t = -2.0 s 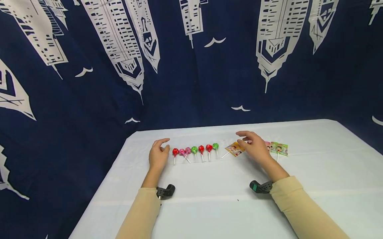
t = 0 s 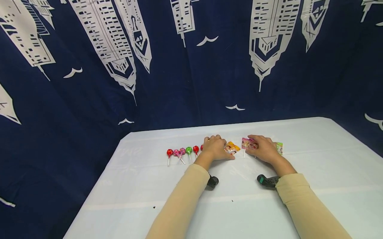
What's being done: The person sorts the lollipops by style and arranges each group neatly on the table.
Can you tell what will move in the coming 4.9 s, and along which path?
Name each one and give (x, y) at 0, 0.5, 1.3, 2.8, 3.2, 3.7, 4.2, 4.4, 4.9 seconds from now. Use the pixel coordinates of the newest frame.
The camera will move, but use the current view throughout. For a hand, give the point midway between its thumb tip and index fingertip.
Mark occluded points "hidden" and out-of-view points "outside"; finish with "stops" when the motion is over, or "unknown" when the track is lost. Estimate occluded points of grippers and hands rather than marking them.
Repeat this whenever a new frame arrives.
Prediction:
orange flat-wrapped lollipop: (232, 148) (234, 150) (238, 152) (219, 161) (204, 169) (183, 175) (170, 177) stops
left hand: (234, 151) (235, 152) (236, 151) (222, 157) (204, 166) (184, 175) (172, 177) (170, 178) (168, 181)

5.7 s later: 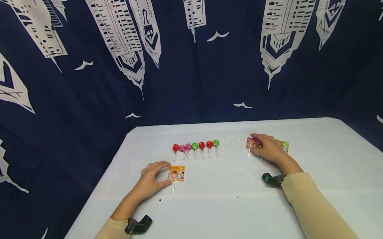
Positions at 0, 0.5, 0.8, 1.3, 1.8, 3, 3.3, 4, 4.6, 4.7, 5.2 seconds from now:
pink flat-wrapped lollipop: (254, 143) (252, 143) (250, 144) (245, 142) (232, 140) (199, 165) (196, 172) stops
right hand: (254, 142) (252, 142) (250, 142) (246, 140) (233, 139) (200, 165) (196, 172) (195, 173) (200, 161) (202, 157) (216, 140)

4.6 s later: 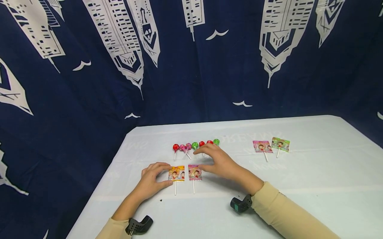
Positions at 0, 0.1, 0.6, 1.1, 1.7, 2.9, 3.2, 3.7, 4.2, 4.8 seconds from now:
pink flat-wrapped lollipop: (263, 147) (263, 147) (263, 147) (263, 147) (263, 147) (261, 147) (261, 146) (257, 143) (249, 140) (230, 148)
right hand: (201, 161) (202, 157) (216, 139) (238, 130) (253, 131) (262, 146) (261, 146) (258, 143) (249, 141) (231, 148)

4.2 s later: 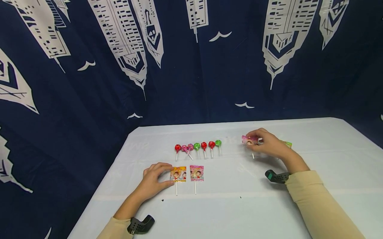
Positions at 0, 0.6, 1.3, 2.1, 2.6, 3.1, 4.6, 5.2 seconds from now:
pink flat-wrapped lollipop: (251, 141) (233, 149) (215, 167) (212, 174) stops
right hand: (251, 142) (233, 149) (216, 169) (213, 170) (224, 154) (252, 137) (286, 145) (282, 146)

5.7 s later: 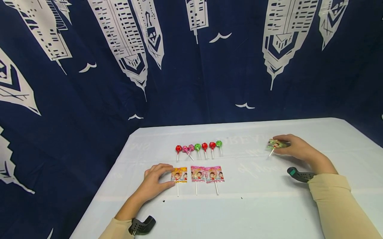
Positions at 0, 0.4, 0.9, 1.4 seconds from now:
green flat-wrapped lollipop: (276, 145) (266, 144) (249, 149) (236, 160)
right hand: (277, 145) (266, 144) (250, 149) (238, 161)

